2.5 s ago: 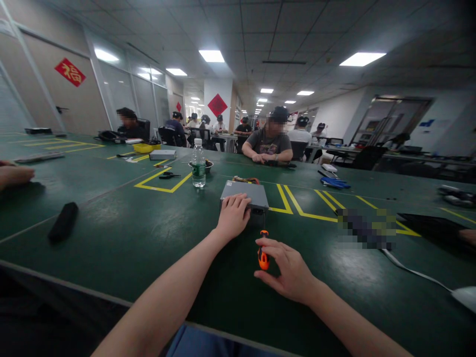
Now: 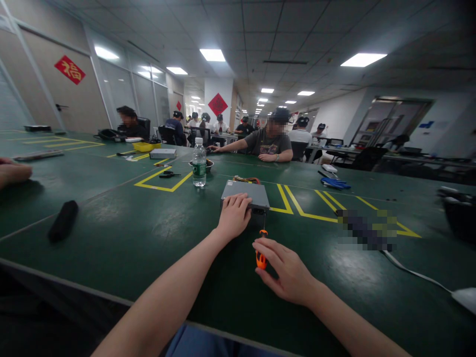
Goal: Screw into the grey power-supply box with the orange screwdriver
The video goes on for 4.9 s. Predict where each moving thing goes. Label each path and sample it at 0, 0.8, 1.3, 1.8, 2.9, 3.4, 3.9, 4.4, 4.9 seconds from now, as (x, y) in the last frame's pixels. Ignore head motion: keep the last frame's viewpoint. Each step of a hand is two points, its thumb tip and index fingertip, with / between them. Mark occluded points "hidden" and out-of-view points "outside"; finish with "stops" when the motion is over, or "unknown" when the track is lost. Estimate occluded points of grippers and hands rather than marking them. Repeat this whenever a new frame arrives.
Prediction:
orange and black screwdriver: (263, 246) (262, 246) (262, 246) (254, 247) (255, 236) (249, 243) stops
right hand: (259, 269)/(253, 249) (257, 270)/(256, 250) (254, 270)/(257, 256) (251, 270)/(250, 254) (251, 255)/(247, 242) (245, 267)/(243, 249) stops

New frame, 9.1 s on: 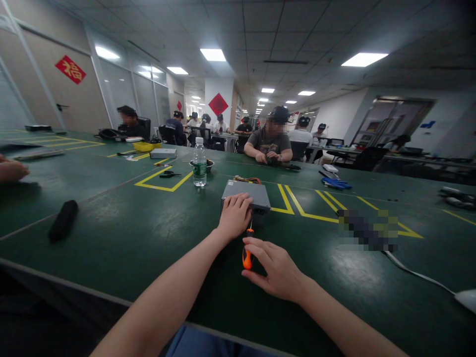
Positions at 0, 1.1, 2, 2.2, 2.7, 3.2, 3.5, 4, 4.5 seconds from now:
orange and black screwdriver: (249, 245) (250, 245) (275, 243) (275, 244) (272, 244) (268, 245) (265, 245) stops
right hand: (245, 271)/(243, 250) (245, 270)/(239, 248) (273, 261)/(272, 250) (271, 260)/(270, 250) (270, 260)/(269, 249) (264, 264)/(265, 255) (264, 268)/(254, 249) (263, 271)/(253, 252) (262, 271)/(254, 255)

